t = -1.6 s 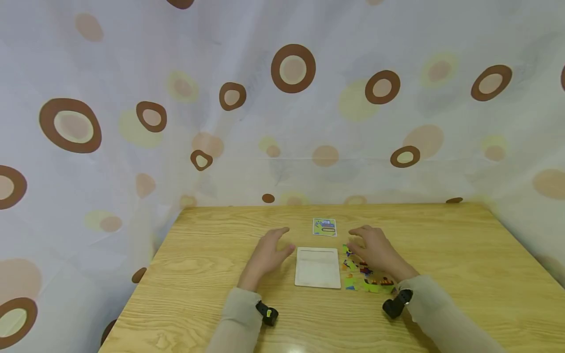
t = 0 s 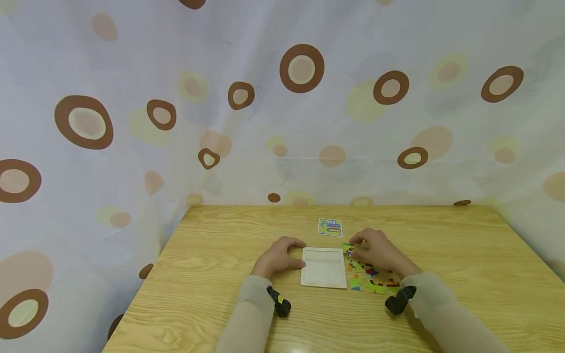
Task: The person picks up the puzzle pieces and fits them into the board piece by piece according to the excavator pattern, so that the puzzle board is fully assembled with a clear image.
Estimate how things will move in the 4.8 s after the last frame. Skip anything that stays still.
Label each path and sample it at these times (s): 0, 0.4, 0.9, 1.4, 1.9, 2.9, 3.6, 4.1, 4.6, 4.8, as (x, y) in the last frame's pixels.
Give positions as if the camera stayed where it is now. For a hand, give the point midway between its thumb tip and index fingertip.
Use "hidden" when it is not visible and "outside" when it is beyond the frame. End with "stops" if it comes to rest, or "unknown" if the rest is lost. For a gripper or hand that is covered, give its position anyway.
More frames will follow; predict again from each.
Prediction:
green corner puzzle piece with black and yellow circle: (349, 250) (337, 251) (321, 255) (311, 256) stops
right hand: (353, 245) (342, 246) (327, 250) (318, 251) (318, 252) (332, 245) (368, 241) (373, 245) stops

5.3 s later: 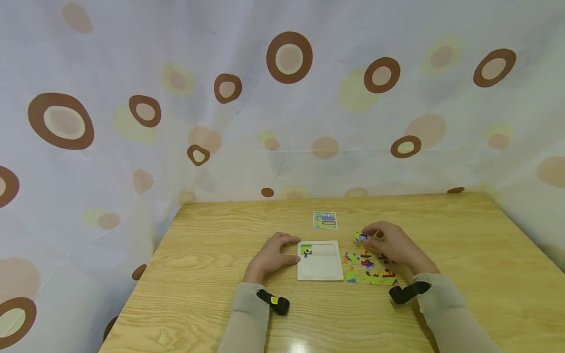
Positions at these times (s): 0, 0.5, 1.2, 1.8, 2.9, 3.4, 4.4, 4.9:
green and blue puzzle piece with cab window: (360, 237) (349, 236) (325, 242) (318, 246) stops
right hand: (366, 234) (355, 234) (330, 240) (324, 243) (322, 246) (322, 246) (321, 245) (324, 242)

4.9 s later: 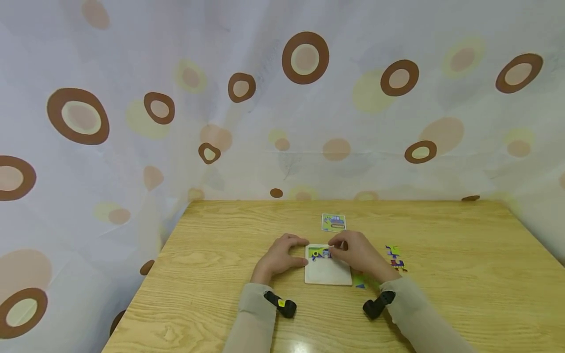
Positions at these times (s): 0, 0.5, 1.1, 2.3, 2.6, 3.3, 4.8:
lime green corner puzzle piece with blue edge: (393, 250) (393, 250) (393, 250) (393, 250) (393, 250) (393, 251) (368, 246)
right hand: (333, 245) (352, 239) (377, 234) (396, 242) (397, 246) (396, 247) (369, 242)

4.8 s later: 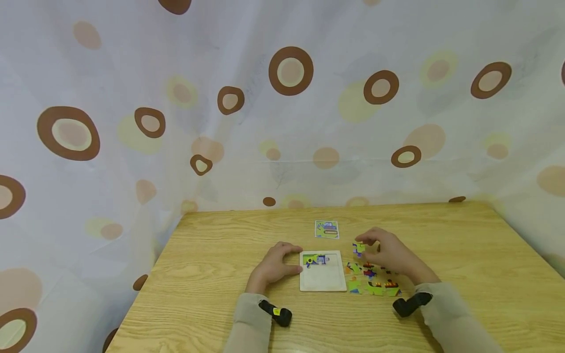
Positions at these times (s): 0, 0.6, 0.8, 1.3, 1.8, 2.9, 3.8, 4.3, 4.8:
lime green corner puzzle piece with blue edge: (359, 249) (342, 255) (336, 257) stops
right hand: (361, 245) (344, 250) (340, 252) (336, 255) (335, 255) (334, 256) (341, 248) (351, 252) (356, 260)

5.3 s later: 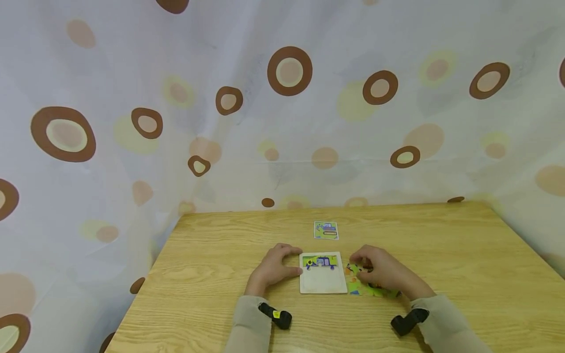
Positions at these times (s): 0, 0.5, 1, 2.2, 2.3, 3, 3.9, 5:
green and orange puzzle piece: (354, 270) (354, 270) (353, 269) (347, 265) (345, 264) (328, 269) (312, 272) (309, 271)
right hand: (356, 264) (355, 264) (355, 263) (348, 261) (346, 261) (332, 265) (316, 269) (314, 267)

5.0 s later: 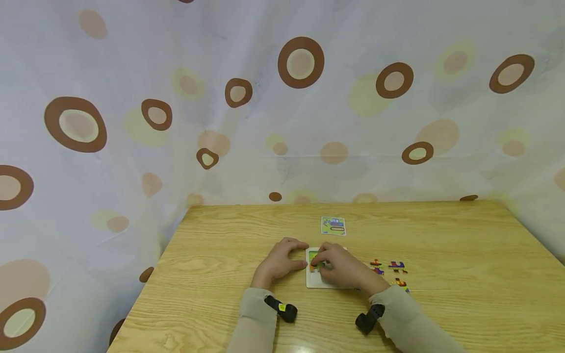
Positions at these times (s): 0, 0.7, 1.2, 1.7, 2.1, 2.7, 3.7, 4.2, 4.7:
right hand: (321, 263) (320, 263) (320, 263) (328, 257) (336, 256) (350, 253) (378, 258) (379, 263) (379, 265)

